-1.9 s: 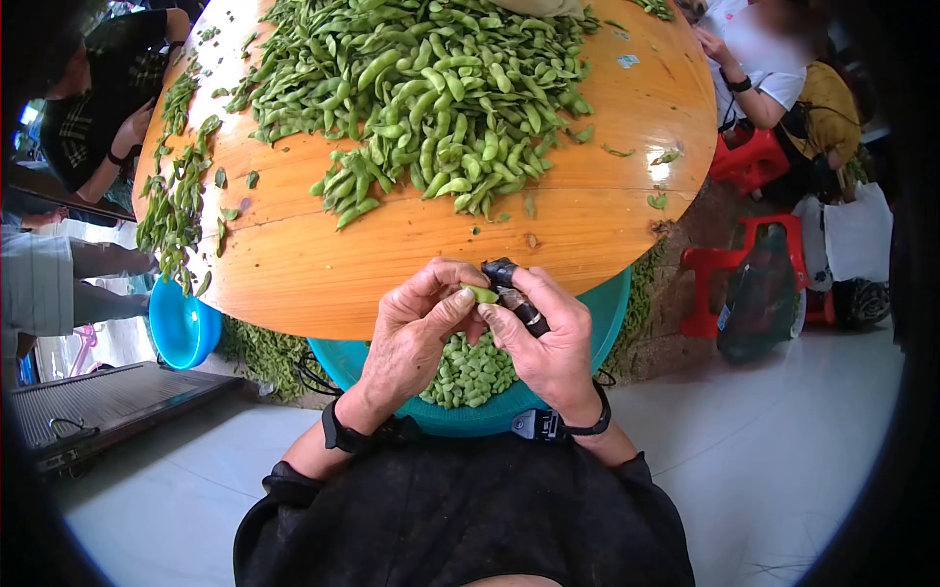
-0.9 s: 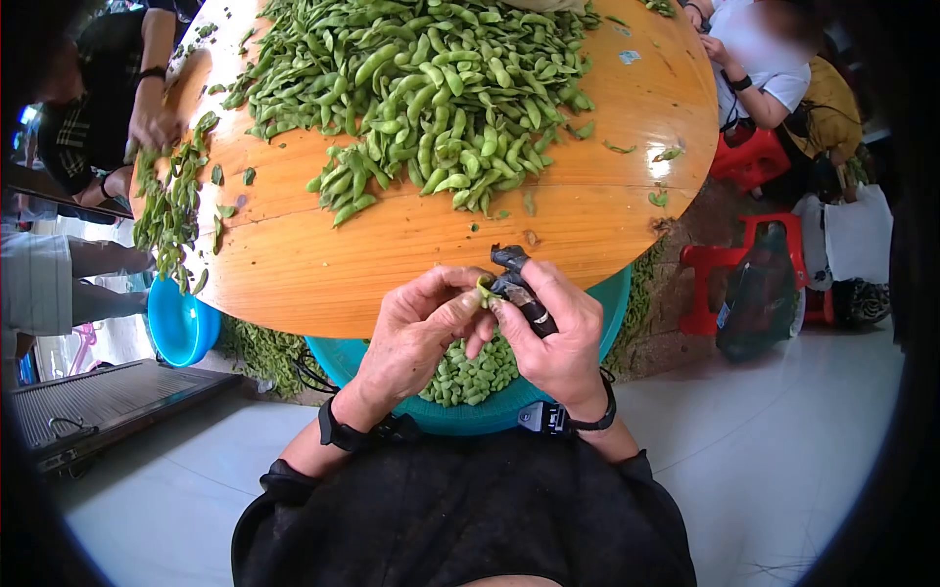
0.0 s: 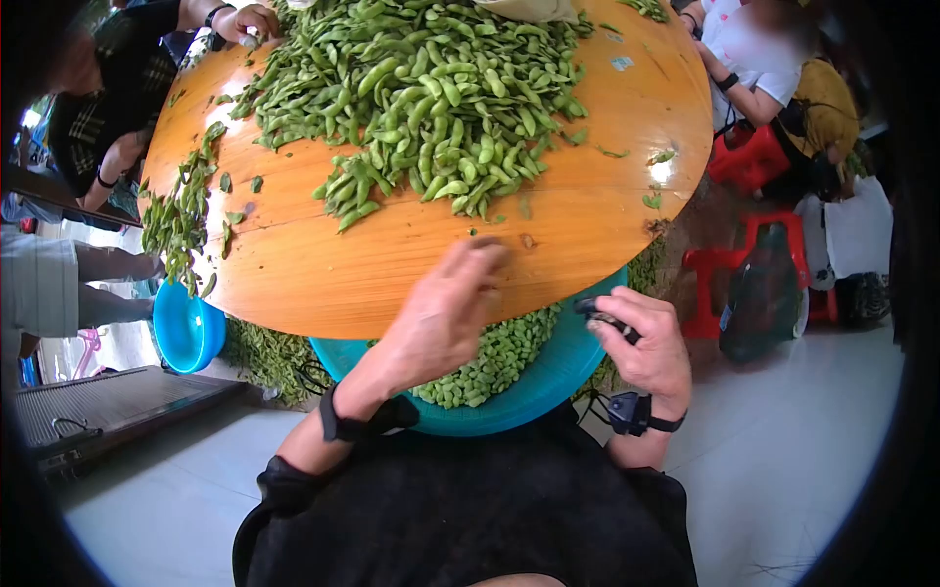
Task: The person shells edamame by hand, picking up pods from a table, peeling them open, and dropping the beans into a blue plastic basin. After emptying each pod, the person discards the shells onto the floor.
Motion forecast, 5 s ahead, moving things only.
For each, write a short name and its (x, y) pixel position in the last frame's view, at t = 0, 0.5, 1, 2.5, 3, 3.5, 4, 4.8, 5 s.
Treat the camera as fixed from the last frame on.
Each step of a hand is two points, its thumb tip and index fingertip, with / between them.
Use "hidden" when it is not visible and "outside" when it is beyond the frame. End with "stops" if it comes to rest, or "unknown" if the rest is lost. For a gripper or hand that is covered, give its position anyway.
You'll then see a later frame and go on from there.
green edamame pod: (357, 214) (357, 214) hidden (498, 272) (493, 289) (490, 320) (491, 279) (483, 257) (472, 260)
left hand: (485, 294)/(504, 260) (330, 232)/(340, 218) (342, 236)/(340, 216) (480, 291)/(469, 280) (502, 304)/(489, 275) (492, 299)/(483, 301) (484, 285)/(487, 270) (476, 267)/(490, 274) (470, 262)/(491, 284)
right hand: (597, 327)/(595, 307) (431, 310)/(417, 299) (560, 227)/(543, 202) (508, 288)/(487, 272) (508, 304)/(505, 281) (511, 328)/(500, 310) (513, 293)/(507, 273) (503, 277)/(503, 251) (502, 283)/(499, 258)

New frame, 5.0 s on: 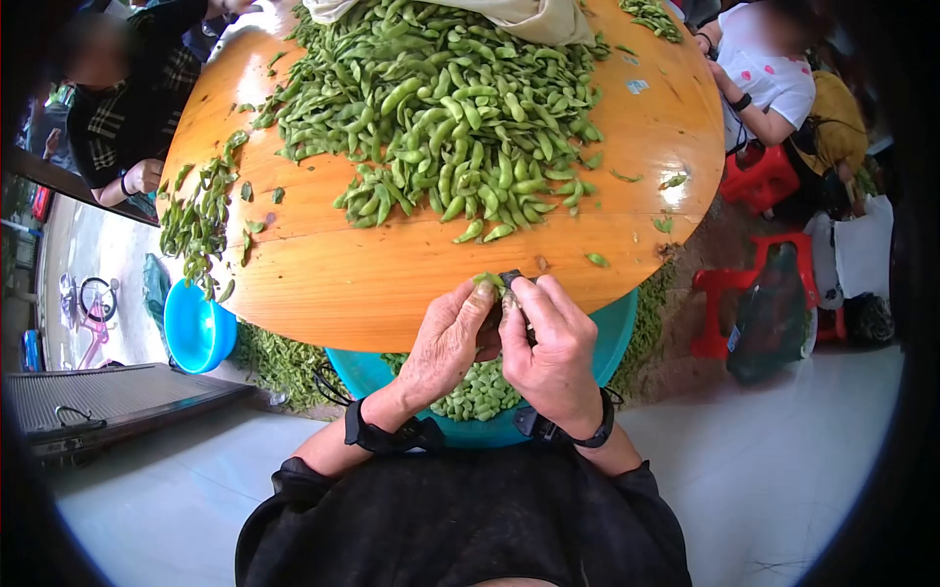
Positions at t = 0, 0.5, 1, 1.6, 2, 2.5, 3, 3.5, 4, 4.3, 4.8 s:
green edamame pod: hidden hidden hidden hidden (511, 278) (509, 285) (497, 289) (485, 292) (607, 328) hidden hidden
green edamame pod: (498, 232) (498, 232) (498, 232) (498, 232) (498, 232) (498, 232) (498, 232) (498, 232) (498, 232) (501, 231) (526, 256)
left hand: (487, 283)/(506, 304) (482, 291)/(502, 296) (460, 286)/(469, 264) (451, 237)/(446, 227) (494, 288)/(496, 276) (499, 290)/(491, 281) (513, 302)/(494, 287) (485, 304)/(490, 285) (497, 378)/(518, 362) (490, 245)/(495, 225) (523, 262)/(521, 259)
right hand: (517, 304)/(514, 280) (504, 308)/(502, 281) (691, 340)/(693, 316) (576, 298)/(572, 274) (527, 286)/(514, 272) (528, 289)/(513, 276) (526, 311)/(523, 291) (511, 306)/(507, 281) (628, 328)/(623, 314) (689, 340)/(691, 321) (567, 278)/(558, 256)

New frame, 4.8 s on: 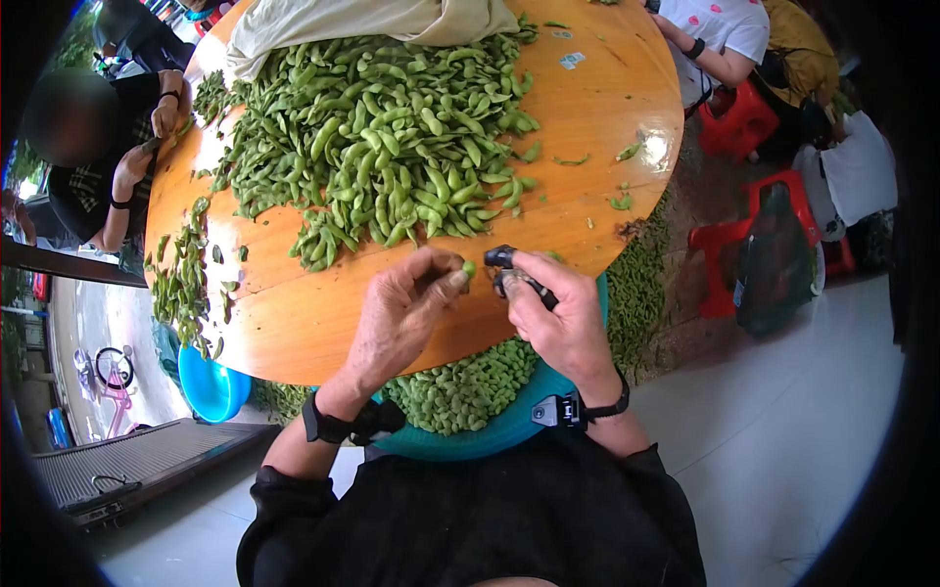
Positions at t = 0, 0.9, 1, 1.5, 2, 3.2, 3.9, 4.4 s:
green edamame pod: (467, 270) (472, 289) (466, 294) (478, 286) hidden hidden hidden hidden
short green edamame pod: (549, 257) (549, 257) (549, 257) (549, 257) (549, 257) hidden (458, 408) (457, 334)
left hand: (460, 279)/(460, 275) (448, 281)/(441, 289) (457, 289)/(448, 294) (457, 295)/(461, 292) (501, 367)/(508, 359) (441, 411)/(439, 403) (447, 411)/(453, 403) (448, 339)/(448, 341)
right hand: (508, 286)/(497, 264) (481, 301)/(478, 284) (478, 302)/(476, 283) (492, 291)/(487, 275) (675, 334)/(674, 315) (626, 320)/(620, 302) (569, 342)/(562, 320) (474, 350)/(464, 325)

